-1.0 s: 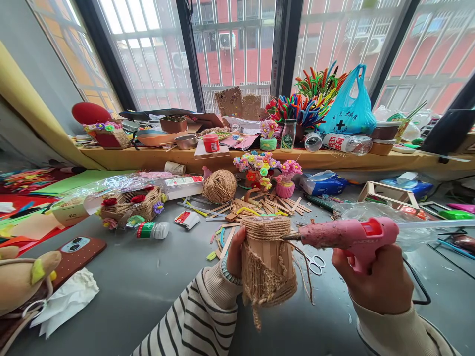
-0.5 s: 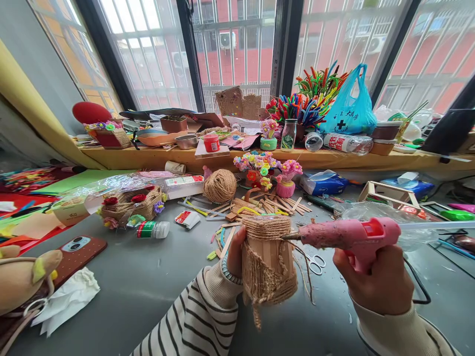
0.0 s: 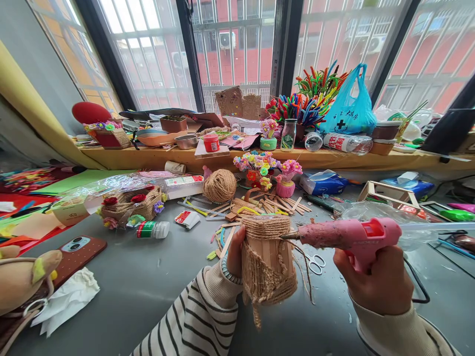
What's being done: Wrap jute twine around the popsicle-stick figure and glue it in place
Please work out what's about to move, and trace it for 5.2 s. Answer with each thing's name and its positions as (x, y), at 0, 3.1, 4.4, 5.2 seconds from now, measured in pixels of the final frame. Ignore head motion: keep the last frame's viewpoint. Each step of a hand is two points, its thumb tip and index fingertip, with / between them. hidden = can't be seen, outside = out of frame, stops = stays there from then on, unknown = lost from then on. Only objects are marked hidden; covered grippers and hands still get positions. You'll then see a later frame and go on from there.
twine-wrapped popsicle-stick figure: (268, 259) hidden (282, 266) (284, 265)
pink hot glue gun: (354, 237) (324, 226) stops
short strand of jute twine: (306, 269) (306, 269) (322, 289) (323, 289)
right hand: (338, 246)/(364, 260) (319, 238)/(316, 238) (311, 254)/(316, 254) (312, 252)/(318, 254)

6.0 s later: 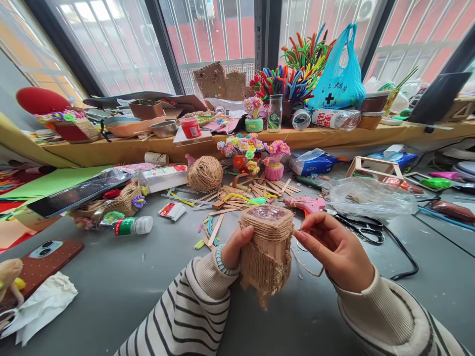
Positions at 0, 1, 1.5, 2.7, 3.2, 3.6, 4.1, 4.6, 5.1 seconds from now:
twine-wrapped popsicle-stick figure: (266, 249) (266, 249) (266, 249) (265, 249) (256, 233) (251, 224) (247, 217) stops
small silver scissors: (294, 239) (294, 239) (294, 239) (294, 239) (294, 239) (294, 239) (294, 239) (296, 242) (302, 227)
short strand of jute twine: (305, 268) (305, 268) (304, 268) (303, 269) (302, 265) (285, 230) stops
right hand: (294, 231)/(303, 230) (294, 231)/(303, 230) (293, 231)/(302, 231) (292, 230)/(301, 231) (294, 226)/(298, 225) (304, 220)/(299, 224) (311, 240)/(308, 242) (310, 247)/(309, 248) (311, 235)/(311, 241)

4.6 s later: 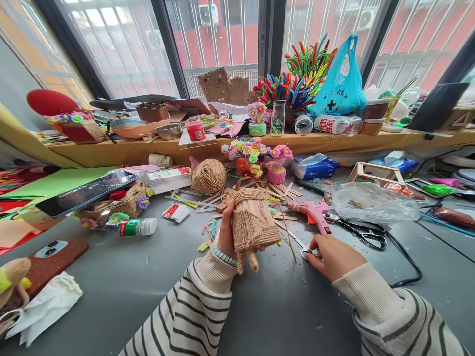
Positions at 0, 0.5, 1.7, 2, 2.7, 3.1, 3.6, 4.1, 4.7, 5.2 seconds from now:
twine-wrapped popsicle-stick figure: (253, 221) (253, 221) (262, 244) stops
small silver scissors: (301, 245) (308, 231) hidden hidden (301, 250) (297, 249) (304, 246) (303, 247) (306, 247) (310, 249)
left hand: (235, 199)/(254, 195) (235, 198)/(251, 191) (243, 212)/(265, 207) (244, 213)/(265, 212) (243, 212)/(264, 211) (242, 212)/(265, 210) (247, 214)/(266, 216) (246, 212)/(268, 212) stops
right hand: (313, 252)/(313, 253) (314, 240)/(315, 245) (310, 275)/(309, 290) (306, 274)/(313, 287) (289, 265)/(312, 272) (286, 262)/(310, 273) (301, 256)/(317, 282) (295, 256)/(313, 277) (302, 255)/(317, 281) (306, 256)/(316, 281)

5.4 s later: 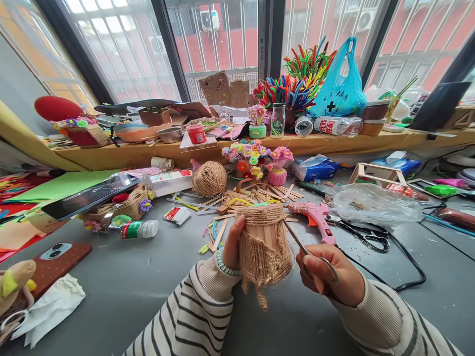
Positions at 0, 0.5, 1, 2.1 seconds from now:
right hand: (303, 257)/(317, 284) (313, 262)/(318, 289) (311, 264)/(317, 292) (302, 257)/(324, 280)

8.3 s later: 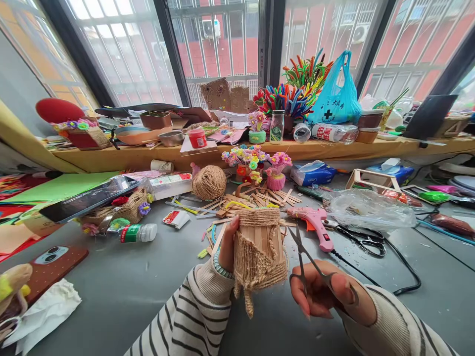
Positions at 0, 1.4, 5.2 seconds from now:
small silver scissors: (302, 253) (294, 261) (291, 244)
right hand: (336, 276)/(309, 314) (305, 278)/(301, 312) (336, 215)/(335, 221)

